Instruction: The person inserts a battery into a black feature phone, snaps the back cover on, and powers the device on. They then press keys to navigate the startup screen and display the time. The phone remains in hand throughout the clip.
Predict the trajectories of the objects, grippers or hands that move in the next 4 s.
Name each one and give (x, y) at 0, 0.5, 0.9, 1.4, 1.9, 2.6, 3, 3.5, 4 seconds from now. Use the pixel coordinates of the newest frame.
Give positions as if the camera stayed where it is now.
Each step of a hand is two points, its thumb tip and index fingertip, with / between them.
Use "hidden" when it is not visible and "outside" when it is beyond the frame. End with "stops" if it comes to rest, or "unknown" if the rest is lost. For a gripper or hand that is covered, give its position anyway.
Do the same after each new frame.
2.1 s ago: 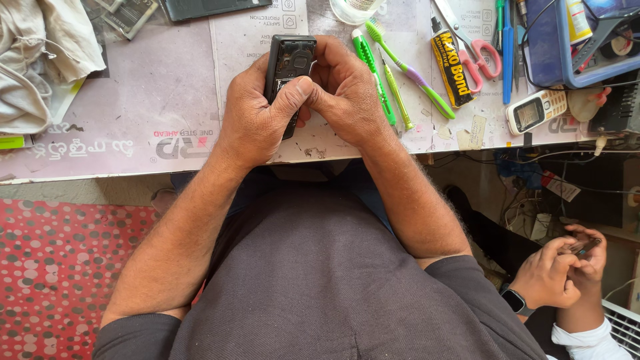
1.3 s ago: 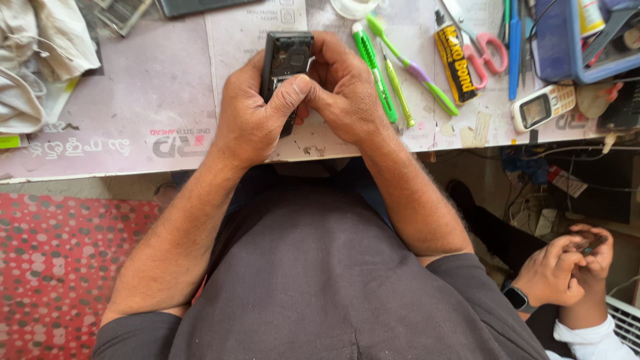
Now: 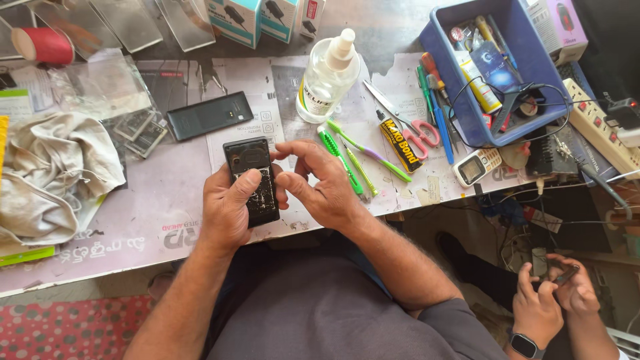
black Jio feature phone: (253, 182) (104, 188) (86, 187) (65, 210) (132, 191) (231, 185) (224, 171) (218, 164) (213, 171)
black phone back cover: (209, 116) (209, 116) (209, 116) (201, 112) (242, 173) (304, 160) (277, 146) (235, 153) (232, 158)
left hand: (254, 172)/(266, 156) (46, 208)/(123, 164) (15, 206)/(98, 161) (39, 207)/(78, 174) (165, 191)/(149, 166) (211, 167)/(236, 154) (159, 168)/(231, 141) (160, 168)/(222, 137) (206, 172)/(210, 142)
right hand: (279, 179)/(279, 145) (326, 161)/(332, 150) (259, 165)/(251, 143) (210, 136)/(186, 111) (238, 195)/(228, 171) (261, 203)/(272, 145) (259, 205)/(277, 126) (216, 198)/(237, 145) (232, 196)/(241, 174)

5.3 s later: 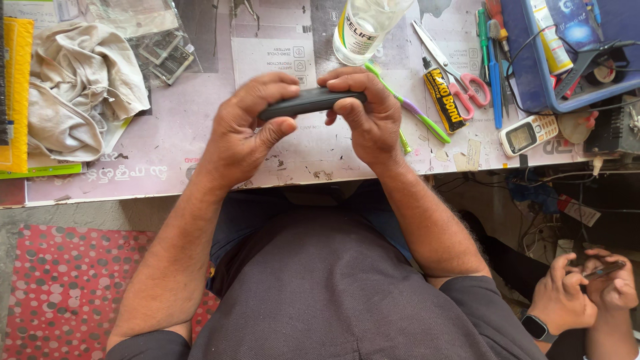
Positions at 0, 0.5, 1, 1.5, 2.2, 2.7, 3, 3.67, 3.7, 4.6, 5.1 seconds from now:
black Jio feature phone: (310, 103) (302, 104) (284, 94) (264, 72) (274, 75) (274, 75) (275, 74) (277, 74) (277, 74) (276, 81) (279, 84)
left hand: (294, 123)/(296, 93) (293, 121)/(292, 97) (269, 91)/(264, 67) (260, 82)/(256, 58) (257, 82)/(264, 58) (259, 85)/(265, 59) (265, 87)/(268, 60) (267, 86)/(270, 62) (267, 86)/(270, 62) (267, 92)/(268, 65) (256, 114)/(271, 69)
right hand: (338, 108)/(331, 88) (333, 106)/(321, 92) (315, 97)/(297, 92) (291, 100)/(274, 87) (297, 101)/(272, 85) (298, 101)/(271, 82) (299, 101)/(273, 82) (301, 102)/(273, 83) (302, 102)/(274, 83) (299, 114)/(273, 92) (303, 121)/(274, 96)

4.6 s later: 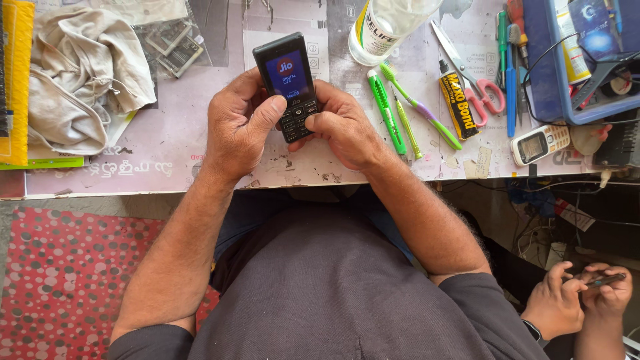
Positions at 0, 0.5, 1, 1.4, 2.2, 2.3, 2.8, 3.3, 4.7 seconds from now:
black Jio feature phone: (290, 88) (293, 91) (261, 107) (258, 111) (267, 131) (268, 124) (303, 105) (310, 100) (270, 75)
black phone back cover: hidden hidden (261, 107) (258, 110) (267, 128) (269, 119) hidden hidden hidden
left hand: (281, 99)/(283, 71) (269, 121)/(286, 75) (202, 87)/(273, 58) (197, 79)/(271, 62) (192, 102)/(292, 108) (195, 105)/(296, 104) (286, 78)/(280, 48) (279, 65)/(305, 81) (250, 62)/(281, 36)
right hand: (312, 122)/(286, 98) (315, 129)/(286, 102) (291, 124)/(281, 102) (280, 129)/(299, 111) (293, 129)/(297, 104) (288, 130)/(290, 105) (349, 113)/(318, 99) (352, 126)/(317, 88) (289, 111)/(293, 65)

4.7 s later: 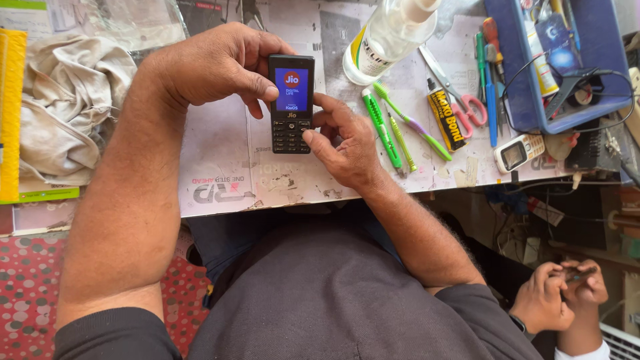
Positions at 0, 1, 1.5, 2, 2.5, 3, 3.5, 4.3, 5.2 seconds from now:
black Jio feature phone: (291, 104) (256, 89) (313, 88) (323, 104) (336, 139) (355, 156) (342, 154) (331, 141) (324, 135)
left hand: (275, 94)/(301, 68) (238, 87)/(264, 49) (294, 95)/(328, 53) (305, 111)/(337, 66) (341, 161)/(369, 115) (372, 186)/(395, 124) (355, 186)/(378, 114) (331, 168)/(360, 115) (323, 159)/(349, 107)
right hand: (307, 137)/(311, 93) (266, 112)/(263, 55) (322, 113)/(316, 67) (328, 110)/(324, 75) (337, 137)/(328, 105) (354, 152)/(344, 107) (340, 171)/(340, 95) (328, 160)/(328, 81) (326, 155)/(321, 97)

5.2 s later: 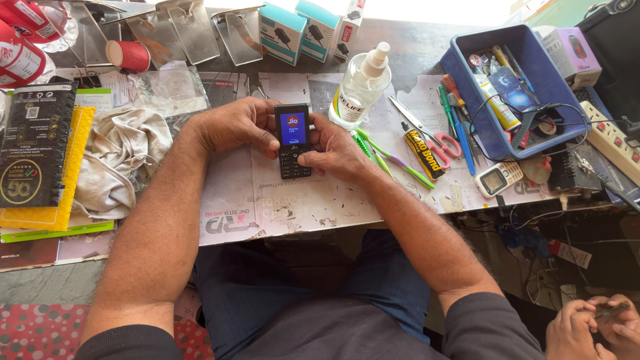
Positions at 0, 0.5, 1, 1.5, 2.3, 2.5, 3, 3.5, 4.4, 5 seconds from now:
left hand: (288, 149)/(311, 117) (279, 142)/(304, 113) (274, 144)/(298, 110) stops

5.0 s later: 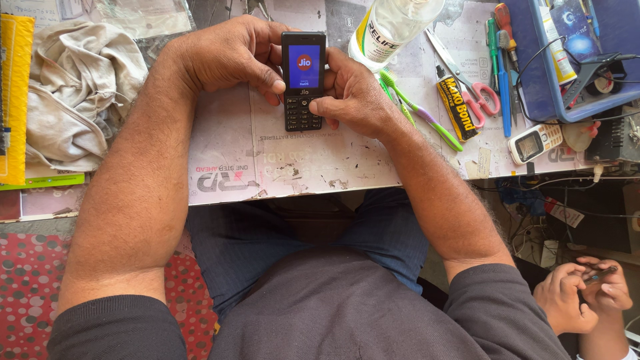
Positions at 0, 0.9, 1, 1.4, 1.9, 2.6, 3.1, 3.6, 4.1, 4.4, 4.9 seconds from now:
left hand: (283, 94)/(312, 50) (284, 98)/(312, 52) (283, 98)/(313, 52) (285, 100)/(313, 53) (285, 99)/(312, 54) (284, 101)/(313, 53) (284, 99)/(310, 57) (284, 100)/(309, 61) (284, 103)/(310, 61) (284, 102)/(311, 61) (284, 105)/(307, 68)
right hand: (313, 106)/(308, 53) (312, 108)/(307, 57) (313, 108)/(308, 56) (313, 110)/(308, 57) (311, 110)/(307, 62) (311, 110)/(306, 61) (311, 111)/(306, 63) (313, 112)/(307, 60) (311, 110)/(306, 64) stops

